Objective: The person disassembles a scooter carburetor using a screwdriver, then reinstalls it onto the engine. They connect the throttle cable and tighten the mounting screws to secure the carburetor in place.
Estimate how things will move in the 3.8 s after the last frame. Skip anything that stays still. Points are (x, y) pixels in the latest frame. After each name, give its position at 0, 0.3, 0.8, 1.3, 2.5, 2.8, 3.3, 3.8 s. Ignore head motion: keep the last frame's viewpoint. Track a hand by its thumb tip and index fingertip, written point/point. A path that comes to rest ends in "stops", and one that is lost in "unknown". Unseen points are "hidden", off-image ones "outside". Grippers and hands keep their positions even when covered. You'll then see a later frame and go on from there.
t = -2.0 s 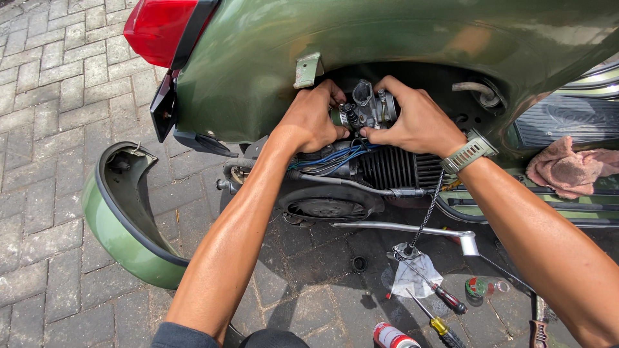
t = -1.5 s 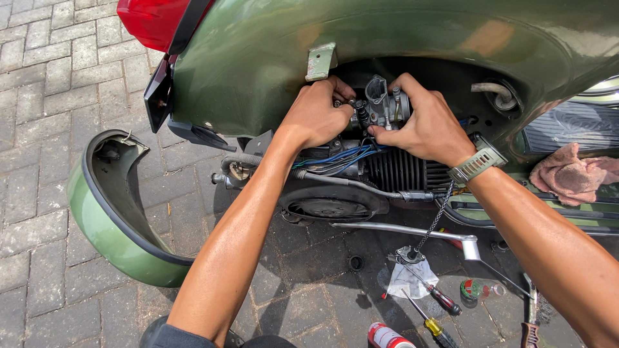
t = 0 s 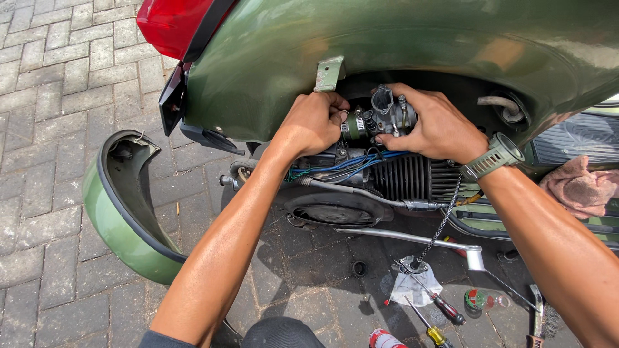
silver metal carburetor: (389, 114) (389, 115) (389, 115) (390, 114) (390, 119) (391, 114) (396, 122) (394, 127)
left hand: (339, 112)/(345, 108) (342, 114)/(344, 110) (345, 113)/(355, 101) (376, 133)/(369, 96) (393, 109)/(387, 90) (394, 112)/(388, 89) (394, 114)/(370, 104) (375, 117)/(354, 105)
right hand: (382, 141)/(380, 93) (383, 141)/(379, 93) (384, 137)/(383, 89) (391, 124)/(393, 85) (390, 130)/(395, 110) (393, 132)/(397, 107) (440, 116)/(425, 104) (419, 138)/(408, 124)

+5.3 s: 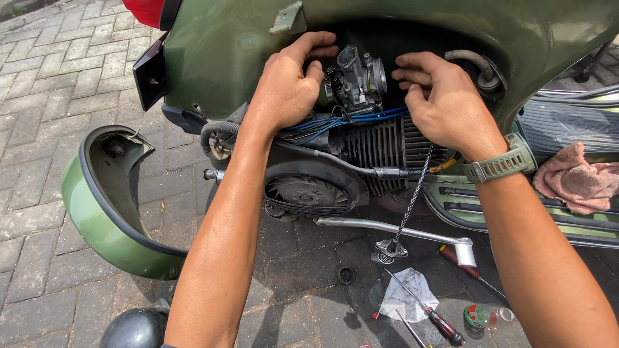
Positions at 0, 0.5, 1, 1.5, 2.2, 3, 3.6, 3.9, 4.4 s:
left hand: (314, 66)/(335, 38) (321, 72)/(345, 49) (319, 73)/(346, 51) (315, 75)/(345, 52) (336, 81)/(336, 74) (321, 96)/(330, 74) (333, 110)/(331, 82) (332, 109)/(330, 79) (337, 105)/(345, 63)
right hand: (415, 89)/(397, 62) (368, 90)/(375, 51) (346, 93)/(352, 48) (346, 98)/(354, 54) (373, 85)/(376, 57) (371, 111)/(377, 55) (360, 108)/(373, 53) (360, 108)/(375, 52) (355, 102)/(363, 45)

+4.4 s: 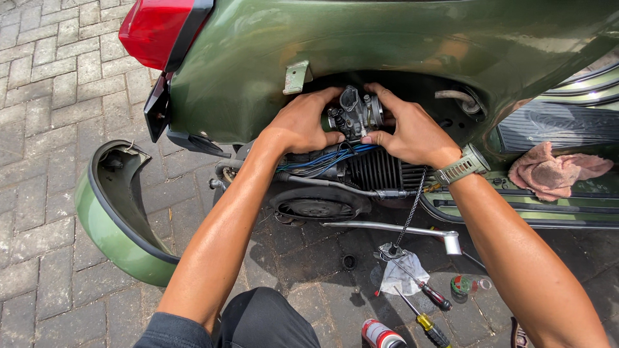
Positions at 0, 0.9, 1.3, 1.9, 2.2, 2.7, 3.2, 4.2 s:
left hand: (342, 135)/(345, 93) (350, 120)/(354, 83) (334, 96)/(346, 90) (333, 129)/(334, 106) (334, 127)/(334, 106) (335, 128)/(334, 103) (311, 107)/(326, 102) (319, 108)/(322, 111)
right hand: (360, 137)/(364, 83) (365, 135)/(365, 87) (372, 133)/(370, 80) (374, 131)/(372, 83) (370, 132)/(369, 93) (373, 140)/(370, 90) (358, 130)/(360, 78) (343, 132)/(351, 91)

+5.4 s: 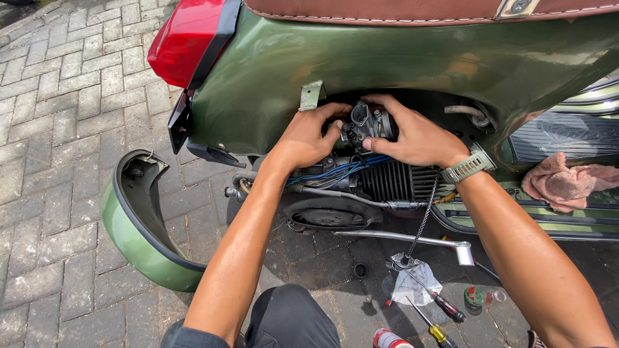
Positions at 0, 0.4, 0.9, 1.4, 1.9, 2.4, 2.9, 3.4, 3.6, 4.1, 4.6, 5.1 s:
left hand: (336, 119)/(351, 104) (334, 126)/(346, 118) (330, 125)/(345, 115) (340, 133)/(348, 116) (346, 143)/(347, 119) (345, 144)/(347, 121) (345, 143)/(346, 119) (361, 141)/(357, 104) (361, 137)/(360, 107) (333, 153)/(338, 135) (344, 215)/(422, 210) (338, 203)/(353, 196)
right hand: (366, 142)/(363, 97) (369, 144)/(363, 111) (375, 143)/(369, 102) (364, 148)/(358, 103) (361, 150)/(350, 105) (364, 152)/(354, 105) (364, 150)/(352, 103) (397, 125)/(384, 95) (407, 125)/(390, 98) (487, 153)/(461, 146) (411, 279)/(392, 227) (478, 196)/(467, 187)

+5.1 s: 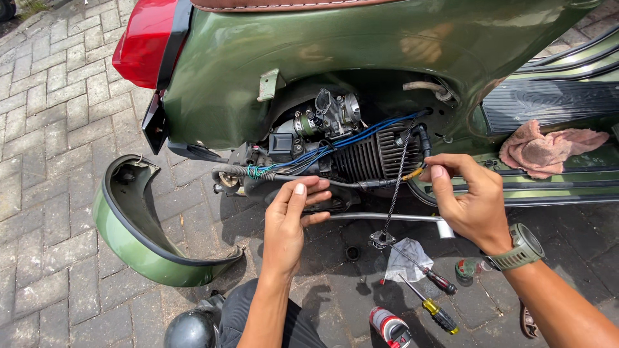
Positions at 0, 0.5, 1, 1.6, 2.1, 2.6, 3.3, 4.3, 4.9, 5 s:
braided throttle cable with cap and spring: (382, 239) (376, 239) (340, 171) (317, 74) (313, 78) (314, 83) (304, 87) (311, 85) (318, 81) (318, 81)
left hand: (301, 185)/(319, 178) (378, 265)/(358, 242) (349, 196)/(326, 175) (311, 97)/(303, 74) (318, 97)/(309, 80) (320, 103)/(314, 89) (312, 101)/(316, 92) (312, 94)/(316, 85) (319, 92)/(317, 85) (321, 91)/(317, 86)
right hand: (435, 166)/(425, 158) (375, 223)/(386, 230) (367, 142)/(366, 152) (362, 57)/(358, 73) (344, 60)/(346, 75) (338, 67)/(343, 76) (315, 107)/(313, 76) (325, 89)/(317, 87) (333, 91)/(328, 95) (332, 92)/(324, 91)

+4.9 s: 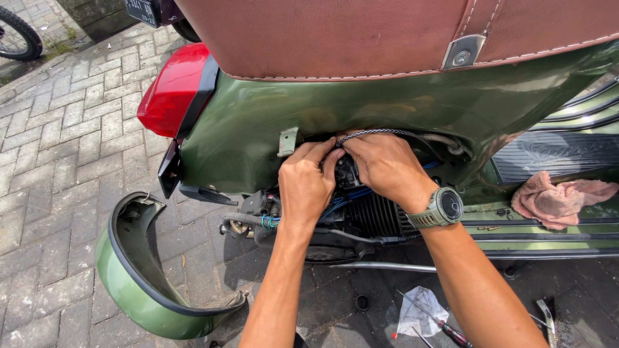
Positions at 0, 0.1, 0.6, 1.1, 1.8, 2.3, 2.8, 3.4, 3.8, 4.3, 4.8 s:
braided throttle cable with cap and spring: (339, 141) (339, 141) (336, 147) (336, 145) (336, 147) (336, 148) (341, 154) (340, 151) (341, 151) (339, 154) (335, 152)
screwdriver with black and red handle: (445, 328) (445, 328) (445, 328) (445, 328) (445, 328) (445, 328) (445, 328) (424, 309) (423, 305) (439, 334) (438, 233)
left hand: (339, 149)/(336, 142) (340, 148)/(336, 142) (337, 149)/(334, 141) (335, 147)/(333, 142) (338, 149)/(332, 143) (340, 152)/(334, 146) (341, 156)/(336, 154) (340, 153)/(335, 152) stops
right hand: (351, 147)/(346, 149) (351, 148)/(342, 147) (354, 172)/(347, 139) (346, 175)/(341, 142) (335, 173)/(343, 139) (340, 174)/(339, 143) (379, 199)/(372, 176) (427, 318)/(429, 314) (435, 319)/(429, 308) (451, 345)/(460, 342) (426, 257)/(426, 207)

